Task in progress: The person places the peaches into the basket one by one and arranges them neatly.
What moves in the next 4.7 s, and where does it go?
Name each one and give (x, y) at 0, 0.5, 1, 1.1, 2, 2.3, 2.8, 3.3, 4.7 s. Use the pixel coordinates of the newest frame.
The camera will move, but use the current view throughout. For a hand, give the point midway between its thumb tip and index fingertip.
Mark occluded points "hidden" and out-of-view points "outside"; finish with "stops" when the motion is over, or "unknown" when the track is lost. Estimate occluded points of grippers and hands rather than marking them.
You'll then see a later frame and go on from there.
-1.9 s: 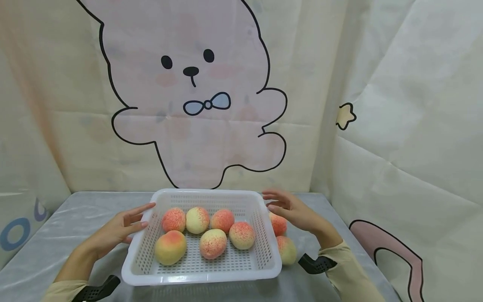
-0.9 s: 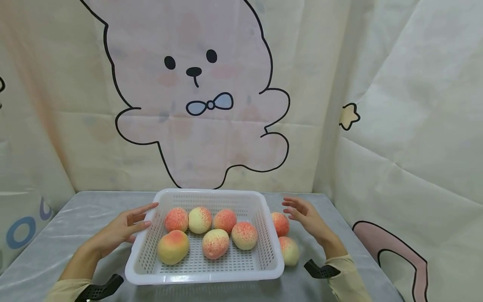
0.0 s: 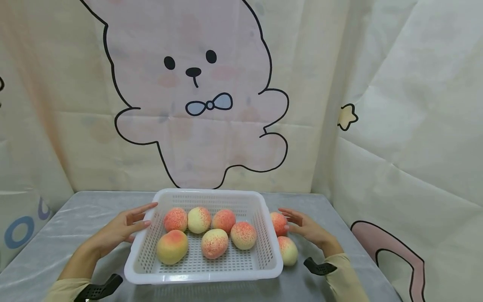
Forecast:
red-orange peach: (278, 224) (278, 223) (278, 222) (278, 221) (284, 204) (276, 204) (257, 218) (244, 235) (230, 257)
right hand: (285, 219) (282, 221) (281, 219) (281, 218) (289, 202) (282, 202) (262, 217) (246, 232) (231, 257)

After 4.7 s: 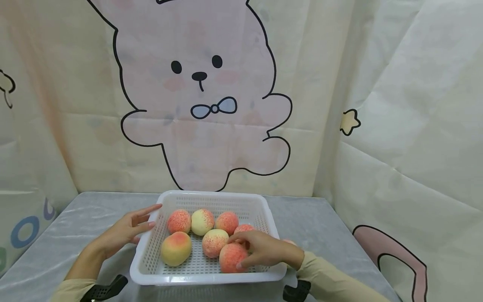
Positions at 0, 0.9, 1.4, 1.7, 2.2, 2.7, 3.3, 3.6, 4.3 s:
right hand: (234, 259) (228, 262) (229, 263) (227, 262) (230, 261) (231, 258) (237, 248) (243, 236) (271, 217)

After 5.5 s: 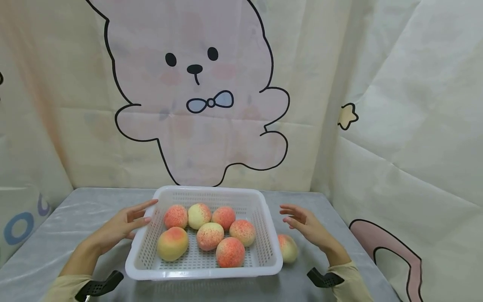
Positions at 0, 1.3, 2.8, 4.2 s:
pale yellow peach with pink blush: (287, 248) (290, 235) (290, 208) (224, 232)
right hand: (287, 214) (287, 231) (287, 206) (221, 230)

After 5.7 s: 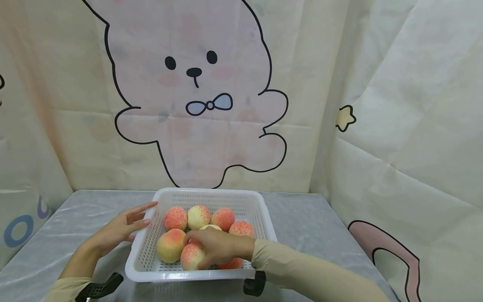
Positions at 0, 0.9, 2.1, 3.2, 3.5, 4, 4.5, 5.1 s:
right hand: (193, 260) (192, 261) (189, 264) (194, 243) (202, 234) (216, 221) (237, 209) (259, 208)

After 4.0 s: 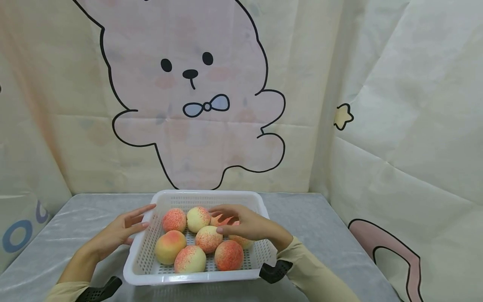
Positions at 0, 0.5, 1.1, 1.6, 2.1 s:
right hand: (214, 223) (235, 210) (257, 208) stops

